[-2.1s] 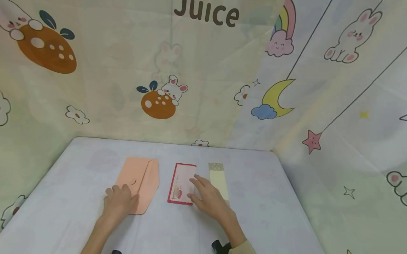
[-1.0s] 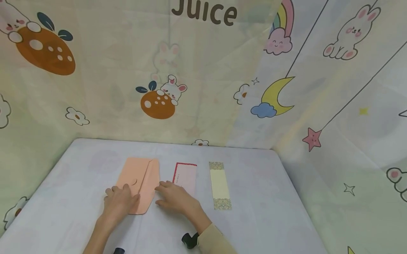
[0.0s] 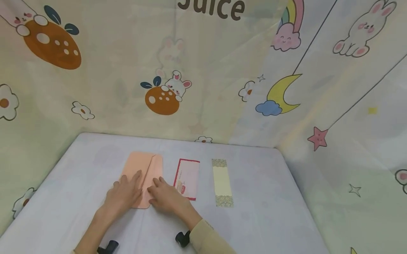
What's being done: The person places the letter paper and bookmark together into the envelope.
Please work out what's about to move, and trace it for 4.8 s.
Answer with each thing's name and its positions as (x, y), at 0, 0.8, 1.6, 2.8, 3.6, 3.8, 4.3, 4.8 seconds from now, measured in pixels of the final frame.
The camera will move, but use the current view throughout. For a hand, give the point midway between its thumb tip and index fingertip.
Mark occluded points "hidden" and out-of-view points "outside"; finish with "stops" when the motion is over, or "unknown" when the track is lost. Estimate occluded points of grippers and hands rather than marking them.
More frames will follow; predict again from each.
left hand: (140, 183) (144, 196) stops
right hand: (149, 198) (149, 198) (155, 192) (188, 181) (195, 179) stops

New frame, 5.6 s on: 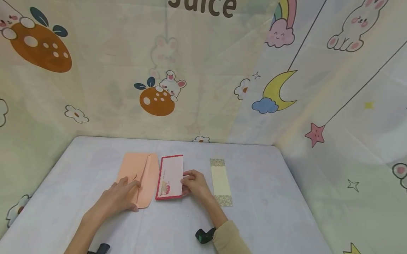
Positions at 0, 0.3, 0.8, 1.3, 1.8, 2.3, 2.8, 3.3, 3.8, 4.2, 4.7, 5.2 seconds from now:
red-bordered letter paper: (170, 178) (165, 178) (159, 177) (154, 178) (151, 178) (150, 178) (148, 179) (146, 179) (145, 180) (144, 180) stops
right hand: (182, 180) (177, 179) (171, 179) (166, 179) (162, 179) (158, 181) (154, 181) (151, 182) (150, 183) (147, 183) (144, 183) (143, 184)

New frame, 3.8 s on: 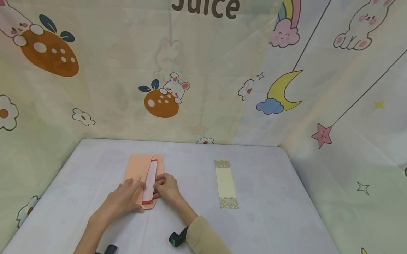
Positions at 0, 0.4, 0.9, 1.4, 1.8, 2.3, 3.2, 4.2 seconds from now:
right hand: (154, 184) (152, 185) (149, 185) (148, 185) (148, 185) (148, 186) (162, 187) (200, 182)

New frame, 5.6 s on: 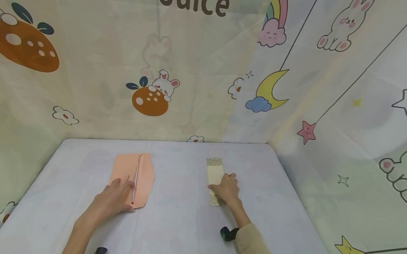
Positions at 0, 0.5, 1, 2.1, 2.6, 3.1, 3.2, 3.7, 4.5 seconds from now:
cream bookmark with patterned ends: (216, 181) (217, 181) (215, 181) (202, 183) (195, 184) (188, 183) (187, 183) (180, 181) (166, 179)
right hand: (217, 185) (223, 180) (223, 180) (211, 182) (204, 182) (197, 181) (196, 180) (189, 178) (175, 176)

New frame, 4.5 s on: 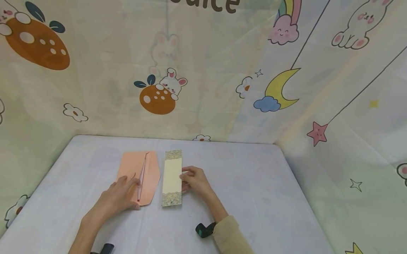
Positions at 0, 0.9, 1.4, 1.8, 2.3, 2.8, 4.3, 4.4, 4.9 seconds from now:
cream bookmark with patterned ends: (172, 178) (161, 177) (156, 177) (154, 178) (153, 177) (153, 177) (149, 178) stops
right hand: (181, 174) (169, 174) (165, 174) (162, 174) (161, 174) (162, 174) (155, 175) stops

